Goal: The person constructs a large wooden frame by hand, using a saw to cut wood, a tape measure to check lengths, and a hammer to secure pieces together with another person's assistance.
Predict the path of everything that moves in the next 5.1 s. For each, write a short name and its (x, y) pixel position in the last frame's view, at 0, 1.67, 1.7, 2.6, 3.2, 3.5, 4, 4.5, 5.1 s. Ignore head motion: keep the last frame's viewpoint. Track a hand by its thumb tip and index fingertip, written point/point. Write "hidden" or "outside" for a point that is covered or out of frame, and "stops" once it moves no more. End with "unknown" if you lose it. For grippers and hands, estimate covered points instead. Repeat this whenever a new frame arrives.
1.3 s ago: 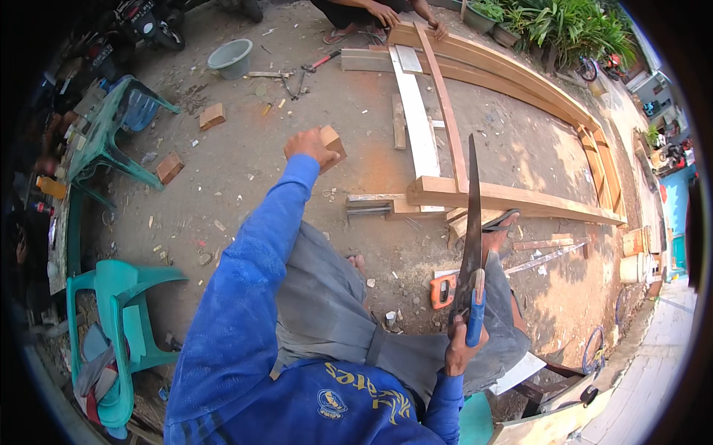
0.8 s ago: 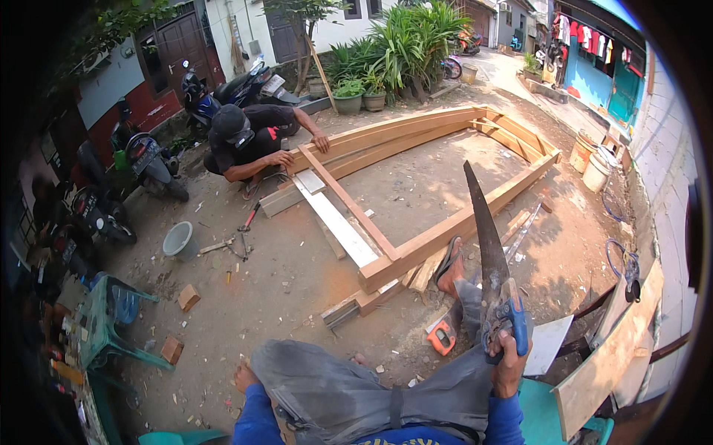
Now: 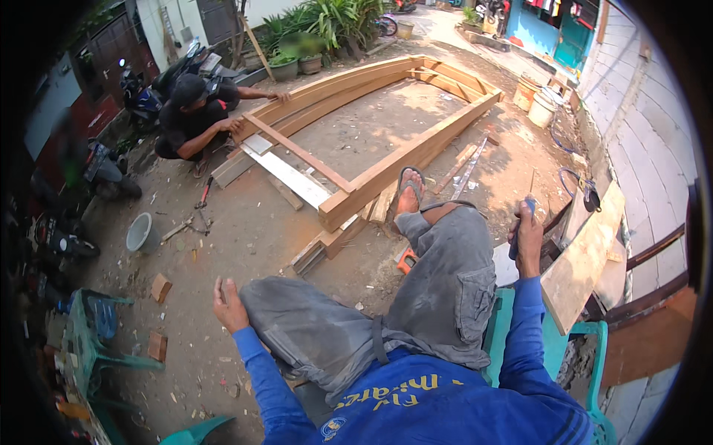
hand saw with blue handle: (527, 214) (430, 248) (430, 246) (463, 204) (612, 241) (607, 248) (607, 253) stops
orange tape measure: (407, 261) (407, 261) (407, 261) (448, 229) (593, 254) (587, 270) (585, 278) (582, 285) (582, 285)
left hand: (229, 282)/(223, 279) (289, 261)/(275, 258) (289, 262)/(273, 258) (279, 261)/(268, 259) (275, 268)/(265, 263) (278, 270)/(269, 262) (295, 262)/(284, 256) (317, 282)/(307, 273) (312, 162)/(295, 181)
right hand: (522, 204)/(514, 217) (408, 283)/(422, 287) (409, 280)/(422, 286) (442, 237)/(446, 245) (591, 261)/(602, 267) (592, 270)/(600, 283) (521, 173)/(535, 160) (412, 212)/(423, 220) (534, 226)/(534, 246)

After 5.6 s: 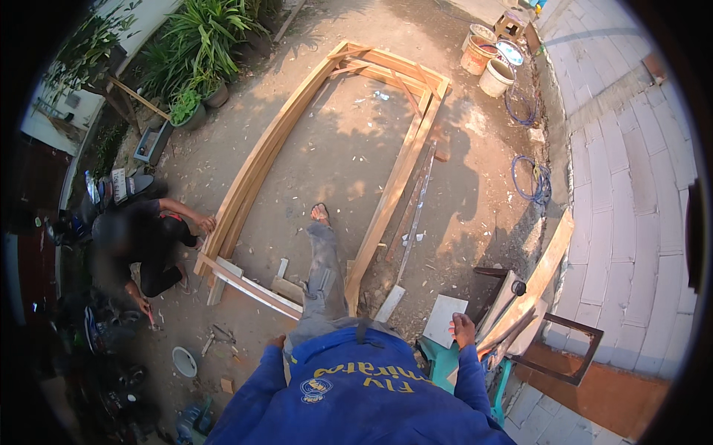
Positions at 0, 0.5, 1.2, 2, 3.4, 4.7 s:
large wooden door frame: (393, 195) (393, 195) (393, 195) (445, 187) (403, 243) (403, 243)
left hand: (285, 332)/(282, 337) (285, 146)/(286, 154) (313, 90)/(299, 93) (321, 77)/(312, 76) (356, 77)/(343, 86) outside
right hand: (454, 314)/(454, 314) (422, 223)/(424, 230) (429, 106)/(437, 113) (443, 98)/(455, 101) (392, 75)/(388, 76) (276, 92)/(278, 94)

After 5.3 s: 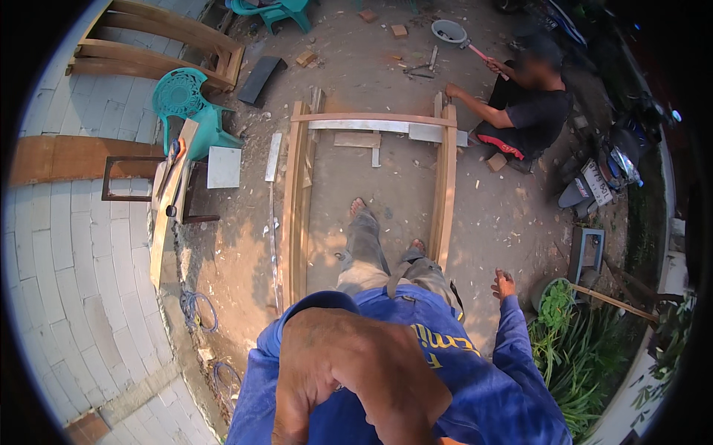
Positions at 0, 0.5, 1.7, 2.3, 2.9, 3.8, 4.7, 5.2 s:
short pale wooden stick: (375, 156) (375, 156) (375, 156) (375, 156) (375, 156) (372, 163) (360, 182) (362, 178)
short wooden stick with whitish face: hidden hidden hidden hidden hidden (370, 135) (371, 155) (364, 161)
left hand: outside (153, 183)/(254, 101) (333, 200)/(332, 209) (344, 221)/(331, 220) (368, 188)/(361, 191) (360, 176)/(366, 189) (366, 180)/(372, 186) (367, 177)/(370, 182)
right hand: (495, 267)/(496, 271) (444, 224)/(452, 226) (451, 131)/(455, 140) (429, 180)/(440, 189) (381, 154)/(393, 157) (376, 173)/(384, 172) (384, 155)/(388, 166) (380, 164)/(379, 178)

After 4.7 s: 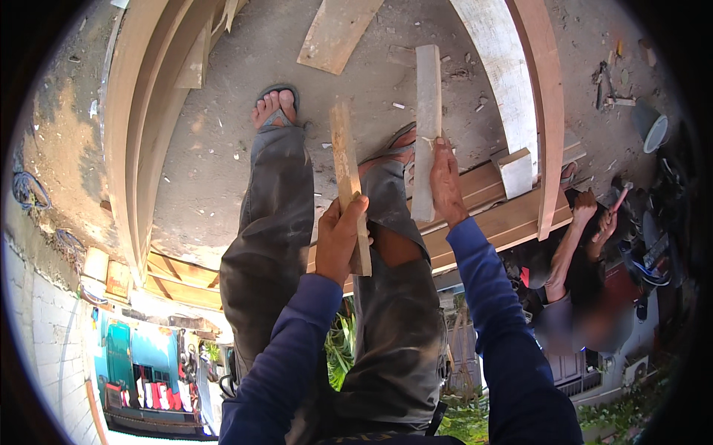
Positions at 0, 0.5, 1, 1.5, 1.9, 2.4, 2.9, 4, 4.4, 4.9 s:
large wooden door frame: (123, 122) (123, 122) (123, 122) (123, 122) (123, 122) (123, 122) (428, 224) (469, 272) (466, 253) (439, 230)
short pale wooden stick: (350, 187) (370, 183) (384, 189) (379, 190) (411, 240) (475, 238) (490, 235) (492, 235) (503, 233) (526, 227)
short wooden stick with whitish face: (427, 131) (411, 187) (408, 186) (441, 234) (466, 317) (470, 264) (473, 262) stops
left hand: (365, 199)/(364, 204) (375, 201)/(367, 194) (382, 206)/(381, 197) (363, 188)/(358, 191) (382, 252)/(378, 226) (450, 244)/(450, 227) (467, 242)/(463, 223) (480, 229)/(473, 210) (492, 225)/(487, 201) (514, 218)/(512, 198)
right hand: (442, 138)/(421, 143) (424, 187)/(390, 193) (402, 190)/(381, 196) (416, 228)/(395, 225) (443, 312)/(430, 304) (458, 253)/(446, 249) stops

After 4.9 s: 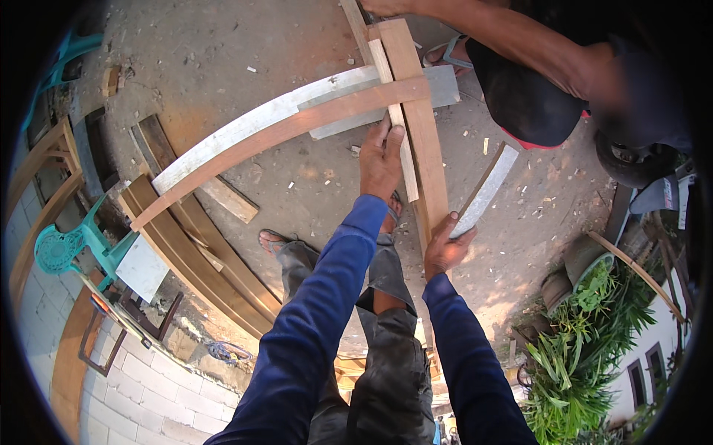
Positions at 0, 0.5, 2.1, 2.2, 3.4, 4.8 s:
short pale wooden stick: (397, 118) (401, 118) (396, 109) (396, 110) (384, 75) (377, 68)
left hand: (399, 127)/(390, 113) (419, 153)/(396, 128) (416, 165)/(406, 152) (415, 165)/(405, 152) (412, 132)/(397, 118) (396, 122)/(387, 114)

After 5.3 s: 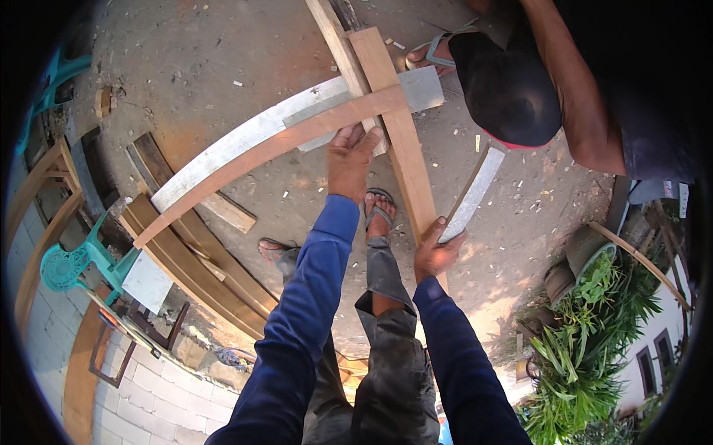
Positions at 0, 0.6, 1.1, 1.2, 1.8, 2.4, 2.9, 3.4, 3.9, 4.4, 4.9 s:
large wooden door frame: (198, 291) (188, 297) (191, 306) stops
short pale wooden stick: (352, 73) (343, 68) (335, 52) stops
short wooden stick with whitish face: (468, 202) (467, 200) (468, 268) (449, 309) (366, 335) (376, 318) (292, 346) (126, 383) (63, 200) hidden (132, 100)
left hand: (378, 130)/(368, 114) (392, 126)/(369, 116) (322, 353)/(312, 328) (307, 385)/(300, 361) (231, 412)/(231, 403) (154, 440)/(162, 441) (33, 325)/(44, 322) unknown
right hand: (442, 217)/(455, 224) (445, 215)/(459, 221) (450, 273)/(461, 277) (432, 316)/(446, 317) (353, 347)/(379, 341) (346, 343)/(398, 314) (251, 364)/(274, 340) (98, 386)/(113, 356) (45, 234)/(75, 236) unknown

